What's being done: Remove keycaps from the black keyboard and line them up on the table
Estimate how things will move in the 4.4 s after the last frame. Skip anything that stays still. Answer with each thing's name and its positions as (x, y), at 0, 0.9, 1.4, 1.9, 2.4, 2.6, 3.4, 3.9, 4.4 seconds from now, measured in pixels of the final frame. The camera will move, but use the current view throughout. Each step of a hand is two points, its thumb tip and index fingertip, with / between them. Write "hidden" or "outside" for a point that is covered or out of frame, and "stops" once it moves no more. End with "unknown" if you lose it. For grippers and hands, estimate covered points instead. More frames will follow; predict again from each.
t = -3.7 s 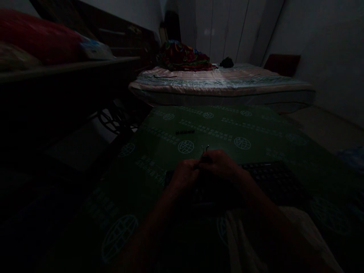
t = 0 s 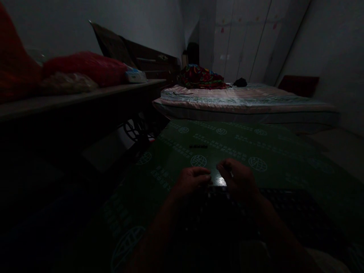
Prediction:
wire keycap puller: (227, 170) (219, 182) (220, 148) (213, 144) stops
black keycap: (218, 168) (209, 179) (215, 151) (209, 148) stops
left hand: (211, 178)/(211, 174) (208, 180)/(204, 179) (178, 167)/(178, 171) (180, 168)/(180, 172) stops
right hand: (218, 169)/(216, 172) (210, 185)/(206, 182) (215, 153)/(215, 153) (211, 148)/(210, 148) (210, 148)/(209, 148) (210, 148)/(209, 148) (209, 148)/(208, 147) (209, 148)/(208, 148) (209, 148)/(209, 144)

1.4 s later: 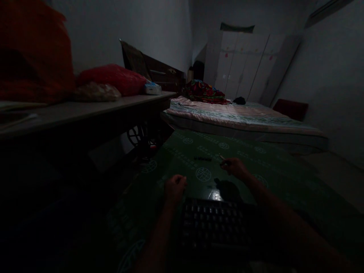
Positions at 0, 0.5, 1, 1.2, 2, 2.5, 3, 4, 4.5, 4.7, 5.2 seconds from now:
wire keycap puller: (226, 162) (218, 157) (217, 157) (217, 157) (216, 156) (217, 157) (218, 157) (252, 187) stops
black keycap: (221, 165) (214, 161) stops
left hand: (187, 177)/(186, 181) (188, 179)/(187, 183) (187, 179)/(187, 183) (187, 179)/(187, 183) (187, 179)/(187, 182) (188, 179)/(187, 183) (188, 178)/(187, 182) (190, 179)/(188, 180) (190, 179)/(188, 180) (196, 178)/(194, 178) (227, 203)/(231, 202)
right hand: (222, 167)/(221, 167) (215, 161)/(214, 161) (214, 161)/(213, 161) (214, 161)/(213, 160) (214, 161)/(213, 160) (214, 161)/(213, 160) (214, 161)/(213, 157) (243, 187)/(242, 194) (242, 191)/(242, 199) (243, 189)/(243, 198) (245, 187)/(242, 196)

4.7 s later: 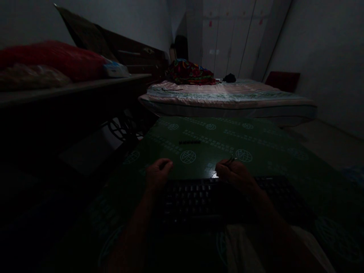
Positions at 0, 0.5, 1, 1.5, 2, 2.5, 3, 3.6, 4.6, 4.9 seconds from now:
wire keycap puller: (226, 165) (227, 164) (227, 165) (224, 166) (222, 169) (223, 166) (225, 163) (213, 170) (216, 169) (219, 166)
left hand: (173, 163)/(173, 164) (205, 182)/(210, 181) (207, 181)/(212, 180) (208, 181)/(213, 183) (207, 182)/(213, 183) (203, 172)/(205, 174) (200, 168)/(199, 169) (193, 163)/(192, 162) (208, 172)/(208, 168) (208, 181)/(213, 180)
right hand: (218, 167)/(220, 176) (219, 165)/(218, 174) (218, 168)/(218, 175) (216, 169)/(214, 173) (214, 171)/(213, 174) (222, 162)/(218, 165) (228, 158)/(225, 159) (223, 167)/(218, 169) (216, 171)/(214, 174) (221, 162)/(218, 166)

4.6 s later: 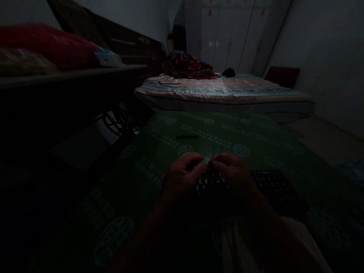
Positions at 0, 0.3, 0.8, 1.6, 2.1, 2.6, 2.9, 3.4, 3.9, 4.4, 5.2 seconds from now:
left hand: (204, 167)/(205, 163) (204, 176)/(209, 175) (206, 175)/(211, 175) (198, 174)/(202, 175) (203, 177)/(205, 179) (201, 177)/(203, 180) (196, 179)/(198, 179) (201, 176)/(207, 172) (204, 177)/(208, 173) (205, 177)/(209, 176) (206, 179)/(210, 181)
right hand: (212, 166)/(210, 169) (217, 157)/(214, 161) (210, 168)/(210, 168) (209, 170)/(208, 170) (208, 171)/(206, 173) (209, 171)/(206, 172) (209, 172)/(206, 173) (208, 171)/(206, 171) (207, 172)/(207, 174) (207, 169)/(209, 175) (208, 167)/(210, 174)

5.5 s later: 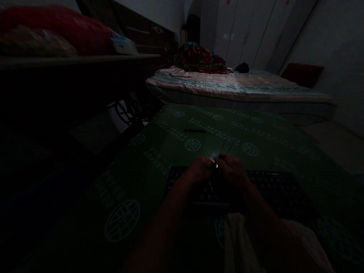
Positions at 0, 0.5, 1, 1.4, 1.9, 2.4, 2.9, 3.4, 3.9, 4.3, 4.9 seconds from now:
wire keycap puller: (222, 157) (223, 156) (228, 154) (228, 155) (234, 153) (229, 160) (231, 155) (236, 151) (224, 138) (213, 133) (209, 130)
black keycap: hidden hidden (219, 164) (218, 162) (226, 159) (221, 161) (221, 154) (224, 149) (216, 139) (208, 134) (207, 133)
left hand: (211, 172)/(217, 174) (213, 171)/(215, 174) (215, 166)/(217, 168) (214, 166)/(217, 165) (217, 159)/(212, 158) (222, 161)/(215, 158) (212, 154)/(208, 156) (204, 213)/(210, 172) (201, 206)/(212, 173) (202, 196)/(211, 173) (199, 187)/(210, 175)
right hand: (216, 159)/(218, 168) (217, 157)/(219, 166) (220, 154)/(221, 163) (221, 155)/(219, 161) (229, 153)/(224, 152) (220, 163)/(216, 158) (222, 157)/(220, 155) (226, 152)/(224, 150) (216, 140)/(215, 141) (210, 134)/(209, 135) (208, 133)/(206, 134)

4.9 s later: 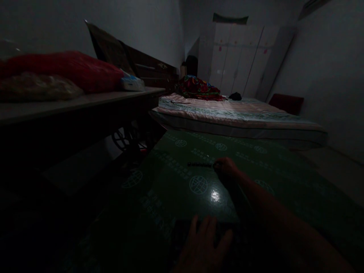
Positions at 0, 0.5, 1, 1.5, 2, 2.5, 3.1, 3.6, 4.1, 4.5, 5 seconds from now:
wire keycap puller: (217, 163) (217, 162) (222, 163) (263, 197) (252, 213) (244, 221) (247, 218) (241, 212) (245, 212) (243, 208) (241, 207)
left hand: (218, 254)/(230, 234) (219, 259)/(229, 235) outside/(231, 234) outside/(227, 225) (237, 233)/(239, 223) (235, 229)/(239, 225) (234, 230)/(239, 227) (234, 225)/(235, 224) (237, 226)/(238, 226) (236, 223)/(238, 226) (236, 224)/(240, 229)
right hand: (217, 167)/(214, 167) (217, 167)/(214, 166) (218, 162)/(218, 164) (257, 188)/(252, 194) (249, 215)/(246, 217) (245, 222)/(241, 222) (246, 222)/(243, 222) (243, 221)/(239, 223) (244, 218)/(241, 222) (237, 212)/(237, 218) (235, 212)/(236, 217)

